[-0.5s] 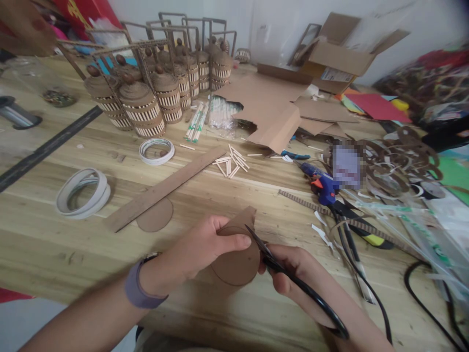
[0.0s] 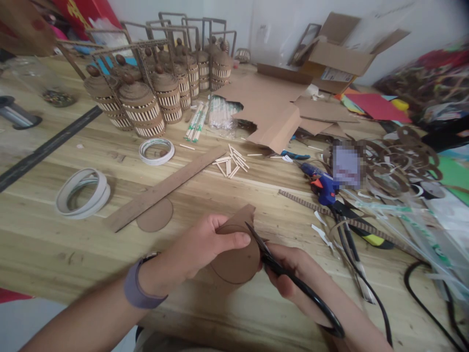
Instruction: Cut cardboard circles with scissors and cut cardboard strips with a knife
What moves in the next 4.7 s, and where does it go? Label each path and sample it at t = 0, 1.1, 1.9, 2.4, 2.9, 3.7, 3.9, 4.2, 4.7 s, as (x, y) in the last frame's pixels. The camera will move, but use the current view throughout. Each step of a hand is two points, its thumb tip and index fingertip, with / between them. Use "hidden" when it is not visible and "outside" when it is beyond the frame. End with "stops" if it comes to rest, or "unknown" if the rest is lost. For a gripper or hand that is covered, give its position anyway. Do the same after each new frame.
brown cardboard piece with traced circle: (236, 252) (235, 254) (234, 255) (234, 256) (233, 256) (232, 258) stops
left hand: (256, 239)/(254, 245) (256, 239)/(254, 247) (254, 242)/(251, 250) (252, 242)/(249, 248) (252, 244)/(249, 250) (252, 247)/(248, 251) (252, 247)/(246, 252) (251, 248)/(243, 253) (250, 249)/(242, 253)
right hand: (279, 285)/(261, 278) (276, 287)/(262, 281) (271, 288)/(261, 282) (271, 286)/(263, 282) (271, 284)/(266, 285) (268, 290)/(269, 289) (269, 287)/(269, 287) (271, 292)/(271, 291) (267, 289)/(276, 292)

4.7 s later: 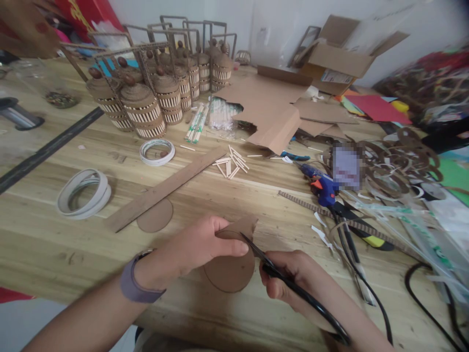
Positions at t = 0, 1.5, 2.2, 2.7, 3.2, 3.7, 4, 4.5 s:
black scissors: (285, 280) (280, 268) (279, 269) stops
brown cardboard piece with traced circle: (230, 261) (235, 231) (234, 240) (234, 241) (234, 242) stops
left hand: (249, 249)/(241, 254) (250, 221)/(249, 215) (249, 229)/(240, 221) (249, 232)/(244, 224) (249, 231)/(247, 224) (250, 233)/(249, 221) (249, 231)/(247, 220) (252, 229)/(249, 223)
right hand: (265, 290)/(275, 293) (254, 264)/(264, 271) (270, 273)/(261, 273) (268, 272)/(263, 276) (267, 271)/(266, 279) (268, 274)/(266, 279) (266, 271)/(266, 281) (273, 282)/(259, 279)

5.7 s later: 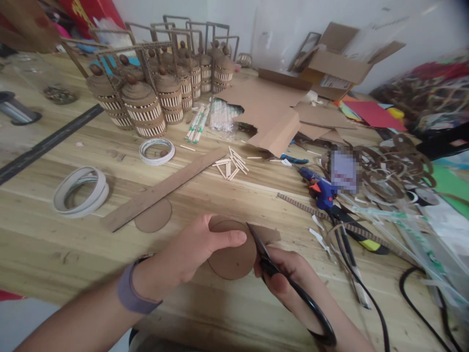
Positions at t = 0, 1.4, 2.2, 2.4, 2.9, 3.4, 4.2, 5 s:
brown cardboard piece with traced circle: (232, 249) (229, 250) (231, 254) (231, 254) (230, 255) (229, 256) (229, 262) (237, 245)
left hand: (252, 234)/(248, 223) (250, 237)/(244, 219) (252, 241)/(243, 228) (251, 241)/(244, 230) (252, 244)/(245, 236) (251, 248)/(246, 234) (252, 258)/(254, 251) (254, 243)/(253, 234)
right hand: (275, 282)/(259, 284) (272, 281)/(264, 286) (270, 288)/(256, 284) (271, 285)/(259, 286) (270, 284)/(264, 290) (273, 289)/(260, 288) (282, 294)/(261, 294) (277, 286)/(266, 284)

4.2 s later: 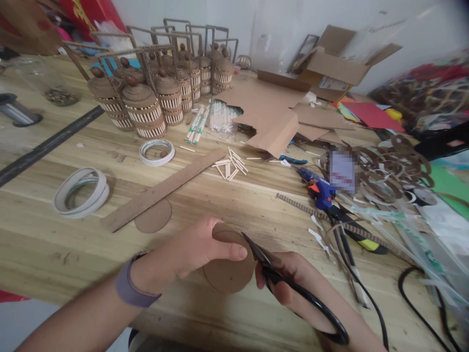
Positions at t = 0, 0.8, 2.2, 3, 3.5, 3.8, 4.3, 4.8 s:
black scissors: (283, 280) (287, 275) (298, 267) (289, 275) stops
brown cardboard piece with traced circle: (229, 261) (236, 245) (228, 220) (238, 250) (238, 252) stops
left hand: (251, 257)/(253, 251) (253, 242)/(252, 234) (239, 210)/(234, 204) (254, 240)/(254, 237) (256, 242)/(256, 239) stops
right hand: (280, 292)/(260, 294) (276, 284)/(265, 284) (301, 269)/(267, 262) (294, 285)/(263, 276) (293, 283)/(265, 282) (293, 285)/(272, 285) (292, 284)/(266, 285) (288, 281)/(266, 283)

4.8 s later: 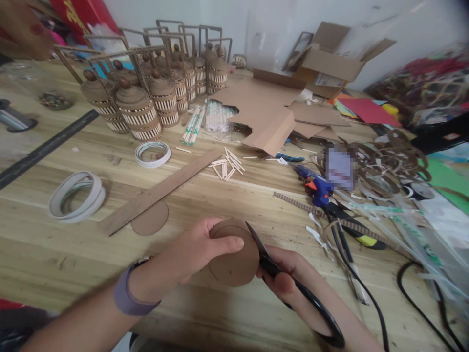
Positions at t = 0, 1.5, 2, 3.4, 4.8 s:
black scissors: (283, 277) (275, 275) (276, 278) stops
brown cardboard piece with traced circle: (234, 254) (231, 241) (232, 243) (231, 245) (228, 249)
left hand: (250, 244)/(253, 241) (248, 231)/(246, 220) (249, 233)/(248, 219) (247, 234)/(241, 222) (248, 234)/(243, 223)
right hand: (282, 280)/(263, 283) (282, 288)/(261, 279) (281, 286)/(259, 278) (276, 285)/(256, 281) (282, 294)/(253, 280)

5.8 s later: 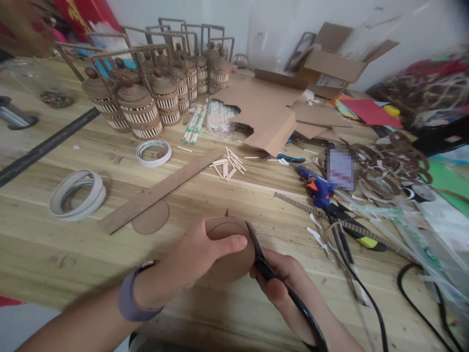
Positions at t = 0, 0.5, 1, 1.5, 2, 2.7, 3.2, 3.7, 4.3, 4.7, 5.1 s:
brown cardboard piece with traced circle: (230, 250) (230, 250) (229, 250) (230, 240) (229, 245) (228, 247) (227, 248) (226, 248) (224, 250) stops
left hand: (250, 237)/(251, 226) (250, 238)/(254, 229) (250, 238)/(248, 225) (247, 227)/(236, 218) (248, 233)/(239, 223) (245, 234)/(234, 225) (243, 234)/(231, 220) (247, 235)/(237, 219) (247, 233)/(238, 220) (249, 238)/(242, 231) (249, 239)/(241, 228)
right hand: (274, 286)/(255, 283) (272, 286)/(258, 289) (269, 284)/(261, 287) (258, 286)/(253, 280) (267, 283)/(256, 279) (264, 285)/(253, 284) (268, 286)/(258, 289) (263, 280)/(261, 288) (264, 288)/(262, 291) (268, 292)/(251, 286) (267, 291)/(257, 289)

